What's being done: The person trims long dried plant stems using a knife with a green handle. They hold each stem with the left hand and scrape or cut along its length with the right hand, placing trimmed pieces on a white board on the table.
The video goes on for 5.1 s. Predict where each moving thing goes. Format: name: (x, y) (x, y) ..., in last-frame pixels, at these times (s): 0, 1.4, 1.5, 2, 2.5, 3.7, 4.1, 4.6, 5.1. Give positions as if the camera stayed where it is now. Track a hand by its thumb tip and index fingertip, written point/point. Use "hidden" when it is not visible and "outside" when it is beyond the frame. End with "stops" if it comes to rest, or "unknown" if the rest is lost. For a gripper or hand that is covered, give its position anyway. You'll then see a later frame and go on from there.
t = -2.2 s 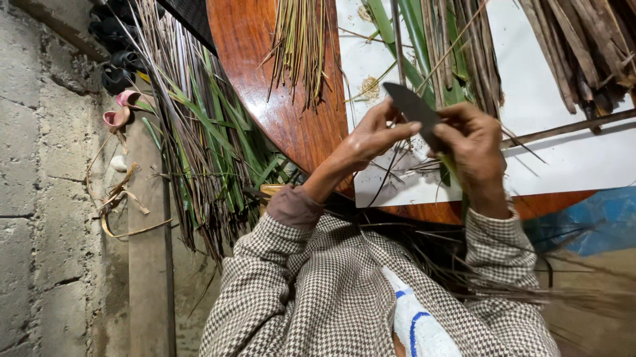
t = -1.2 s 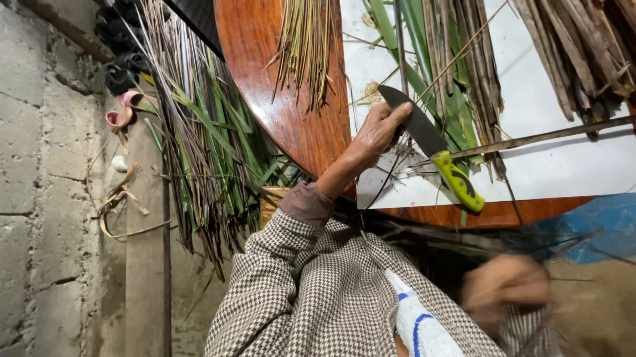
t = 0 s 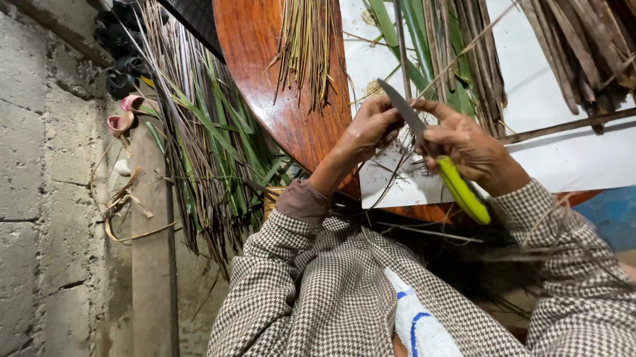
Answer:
knife with green handle: (437, 154) (424, 139) (428, 134) (453, 113) (433, 123) (422, 133) (420, 131) (438, 114) (408, 142)
long thin dried stem: (445, 69) (443, 67) (441, 66) (437, 81) (442, 65) (442, 63) (435, 70) (432, 79) (422, 72)
left hand: (407, 109)/(407, 110) (398, 118)/(396, 118) (394, 121)/(393, 123) (380, 145)/(371, 150) (381, 121)/(382, 126) (396, 103)/(402, 96) (392, 108)/(392, 109) (376, 126)/(374, 128) (385, 109)/(385, 107)
right hand: (427, 133)/(417, 103) (410, 123)/(409, 101) (415, 116)/(414, 96) (449, 87)/(446, 73) (425, 99)/(427, 82) (408, 110)/(404, 94) (412, 106)/(408, 92) (433, 90)/(432, 81) (397, 119)/(389, 100)

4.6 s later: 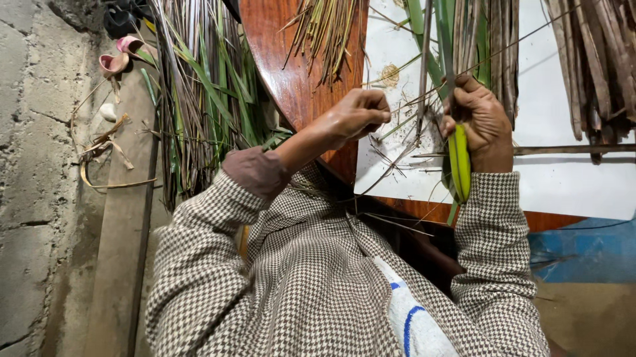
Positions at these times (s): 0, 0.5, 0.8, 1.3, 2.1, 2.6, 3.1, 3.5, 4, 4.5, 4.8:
knife with green handle: (454, 115) (419, 137) (419, 138) (416, 144) (427, 145) (425, 153) (423, 156) (424, 157) (424, 156) (432, 153) (440, 164)
long thin dried stem: (457, 76) (450, 66) (455, 71) (461, 64) (427, 28) (438, 36) (435, 32) (439, 31) (460, 51) (439, 33) (438, 33)
left hand: (389, 114)/(387, 117) (402, 98)/(403, 96) (407, 105)/(406, 102) (409, 105)/(410, 103) (378, 80)/(381, 69) (380, 81)/(387, 44) (380, 81)/(388, 49) (374, 86)/(388, 40) (380, 101)/(396, 55) (370, 86)/(370, 48) (369, 84)/(371, 46)
right hand: (455, 89)/(455, 79) (413, 111)/(409, 90) (411, 114)/(406, 91) (408, 122)/(400, 91) (423, 116)/(424, 93) (417, 124)/(412, 102) (412, 130)/(408, 106) (413, 131)/(410, 107) (412, 125)/(405, 88) (419, 125)/(411, 101) (430, 139)/(427, 120)

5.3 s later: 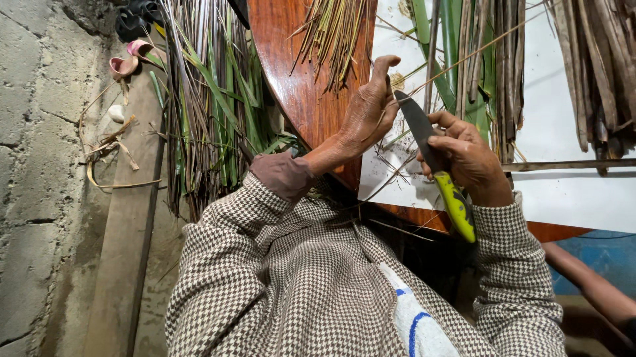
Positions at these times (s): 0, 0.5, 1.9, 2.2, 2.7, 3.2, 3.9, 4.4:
knife with green handle: (437, 167) (437, 144) (440, 136) (455, 132) (476, 121) (479, 121) (434, 147) (435, 148)
long thin dried stem: (462, 60) (470, 65) (469, 68) (465, 74) (443, 93) (436, 95) (415, 49) (418, 53)
left hand: (389, 101)/(399, 63) (398, 109)/(397, 73) (387, 109)/(390, 114) (382, 119)/(385, 123) (348, 134)/(351, 139) (342, 135)/(344, 129) (389, 68)/(388, 74) (393, 70)/(389, 76)
right hand: (427, 141)/(424, 123) (431, 116)/(431, 92) (433, 105)/(428, 87) (451, 99)/(447, 81) (480, 89)/(471, 73) (483, 89)/(477, 74) (424, 119)/(419, 100) (425, 119)/(421, 98)

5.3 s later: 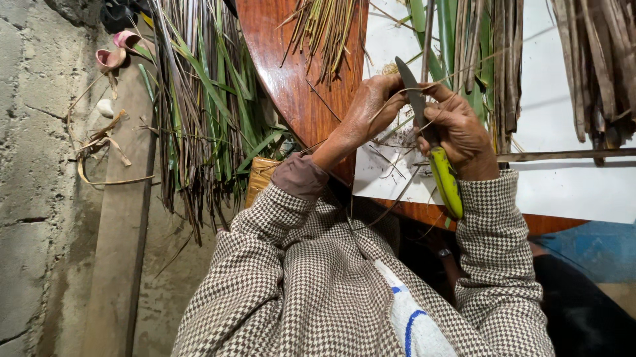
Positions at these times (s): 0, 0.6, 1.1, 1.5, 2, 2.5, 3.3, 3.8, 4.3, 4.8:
knife with green handle: (432, 140) (443, 134) (425, 145) (441, 135) (450, 131) (464, 123) (431, 143) (445, 135) (452, 130) (436, 137)
long thin dried stem: (437, 81) (437, 84) (437, 87) (439, 84) (431, 90) (421, 95) (444, 78) (423, 95) (414, 96) (424, 92)
left hand: (417, 94)/(422, 89) (394, 110)/(392, 112) (399, 105)/(399, 105) (385, 115)/(385, 114) (369, 125)/(369, 126) (347, 134)/(346, 134) (386, 113)/(384, 110) (359, 132)/(358, 130) (331, 133)/(330, 131) (404, 99)/(404, 99)
right hand: (423, 111)/(416, 86) (435, 101)/(433, 85) (415, 115)/(410, 96) (431, 101)/(426, 88) (445, 93)/(443, 84) (464, 86)/(459, 76) (422, 112)/(417, 93) (439, 99)/(435, 88) (447, 95)/(446, 83) (430, 102)/(427, 86)

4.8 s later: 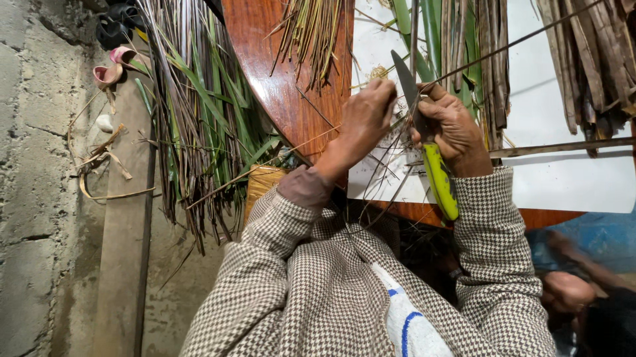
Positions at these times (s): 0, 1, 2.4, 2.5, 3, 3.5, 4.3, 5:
knife with green handle: (426, 137) (425, 142) (455, 124) (455, 124) (459, 117) (421, 147) (436, 139) (460, 125)
long thin dried stem: (412, 92) (419, 89) (395, 109) (395, 110) (386, 111) (409, 96) (397, 110) (382, 121)
left hand: (394, 101)/(393, 100) (399, 101)/(399, 102) (332, 144)/(331, 147) (332, 144)/(330, 148) (328, 139)/(326, 143) (378, 113)/(378, 113) (366, 128)/(371, 131) (332, 148)/(332, 154)
right hand: (418, 102)/(414, 87) (415, 106)/(413, 88) (453, 88)/(448, 80) (452, 89)/(448, 80) (457, 86)/(454, 76) (409, 113)/(404, 97) (429, 102)/(423, 92) (459, 91)/(452, 82)

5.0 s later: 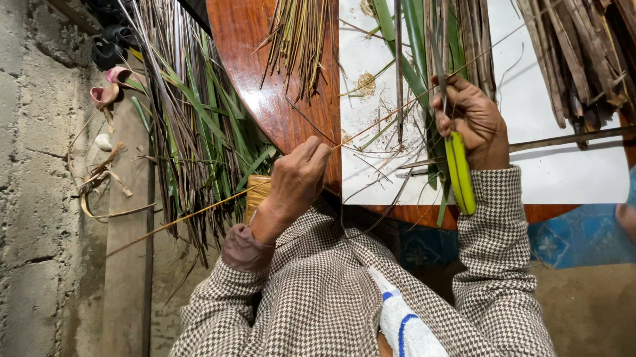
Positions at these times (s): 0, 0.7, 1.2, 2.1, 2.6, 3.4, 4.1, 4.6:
knife with green handle: (450, 125) (420, 146) (449, 122) (422, 139) (426, 140) (432, 135) (422, 146) (432, 138)
long thin dried stem: (373, 126) (400, 97) (371, 112) (418, 86) (422, 88) (398, 112) (391, 115) (383, 127)
left hand: (324, 155)/(325, 161) (377, 113)/(382, 112) (321, 139)/(322, 142) (405, 102)/(406, 98) (396, 106)/(399, 99) (372, 133)/(371, 127) (381, 123)/(381, 122) (363, 136)/(367, 140)
right hand: (446, 92)/(440, 83) (406, 111)/(398, 99) (447, 87)/(441, 72) (412, 109)/(408, 90) (414, 107)/(409, 94) (425, 103)/(422, 93) (408, 113)/(403, 103) (424, 104)/(419, 94)

